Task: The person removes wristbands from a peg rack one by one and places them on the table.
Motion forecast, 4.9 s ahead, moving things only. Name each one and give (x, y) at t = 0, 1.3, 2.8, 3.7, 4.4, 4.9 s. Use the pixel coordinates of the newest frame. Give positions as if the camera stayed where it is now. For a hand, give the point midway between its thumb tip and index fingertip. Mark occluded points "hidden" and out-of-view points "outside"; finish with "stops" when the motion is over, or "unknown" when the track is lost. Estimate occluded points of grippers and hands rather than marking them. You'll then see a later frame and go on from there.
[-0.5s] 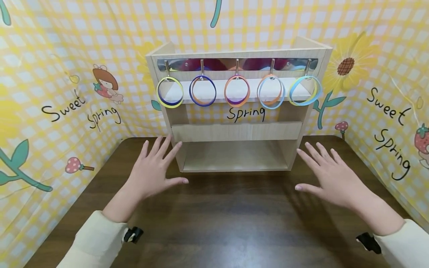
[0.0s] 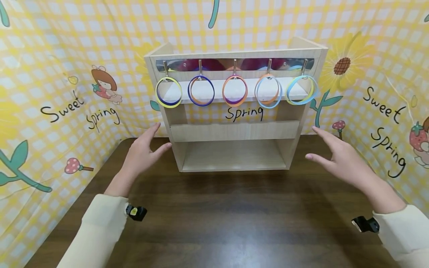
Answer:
blue wristband: (301, 90) (301, 90) (301, 90) (307, 87) (277, 108) (249, 135)
left hand: (160, 134) (167, 117) stops
right hand: (300, 141) (309, 103) (303, 96) (311, 87) (284, 104) (253, 130)

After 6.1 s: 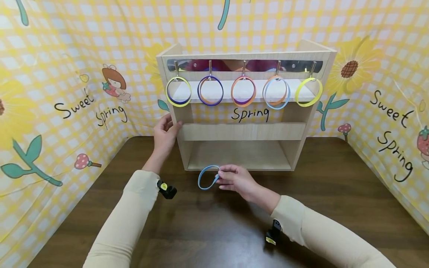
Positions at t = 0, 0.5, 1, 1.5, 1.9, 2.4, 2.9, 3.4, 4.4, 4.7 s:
blue wristband: (209, 177) (202, 182) (202, 184) stops
right hand: (211, 172) (203, 176) (202, 176) (202, 178) (202, 181) (202, 182) (203, 181) (210, 175) (255, 148) (272, 134)

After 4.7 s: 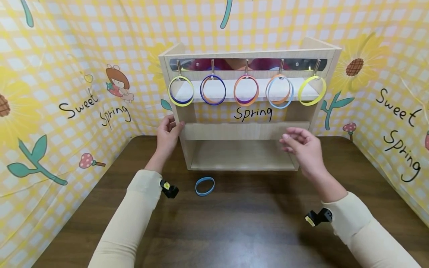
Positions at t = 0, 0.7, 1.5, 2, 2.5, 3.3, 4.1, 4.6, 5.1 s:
yellow wristband: (312, 91) (312, 91) (312, 91) (314, 90) (330, 81) (306, 107) (266, 147) (248, 166) (237, 180)
right hand: (275, 133) (307, 106) (308, 98) (311, 96) (326, 90) (305, 114) (267, 149) (250, 166) (239, 177)

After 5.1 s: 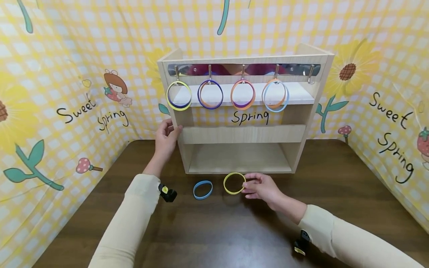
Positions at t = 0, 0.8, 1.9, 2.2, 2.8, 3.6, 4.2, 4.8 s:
yellow wristband: (235, 183) (229, 188) stops
right hand: (237, 180) (231, 185) (228, 186) (228, 186) (233, 179) (271, 122) (275, 106) (277, 101)

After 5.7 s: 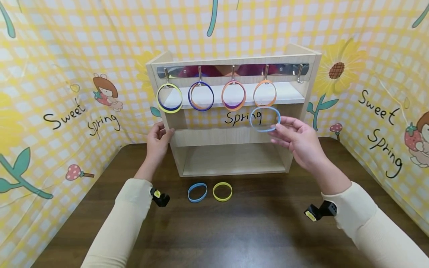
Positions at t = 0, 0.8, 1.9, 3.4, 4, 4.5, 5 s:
light blue wristband: (265, 119) (258, 163) (249, 187) (247, 189) stops
right hand: (268, 122) (261, 163) (252, 184) (248, 187) (252, 183) (256, 160) (263, 125)

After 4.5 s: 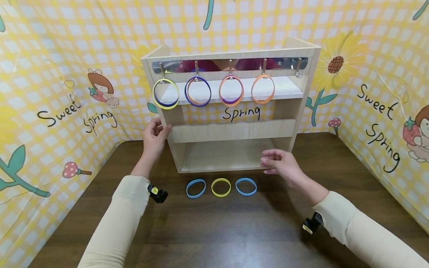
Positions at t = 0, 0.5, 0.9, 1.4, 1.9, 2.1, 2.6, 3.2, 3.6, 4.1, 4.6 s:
orange wristband: (263, 89) (263, 89) (263, 89) (263, 89) (261, 90) (261, 89) (267, 83) (268, 112) (269, 134) (273, 150) (271, 167)
right hand: (255, 156) (261, 121) (263, 105) (259, 99) (261, 97) (261, 95) (268, 90) (270, 114) (270, 134) (274, 150) (273, 166)

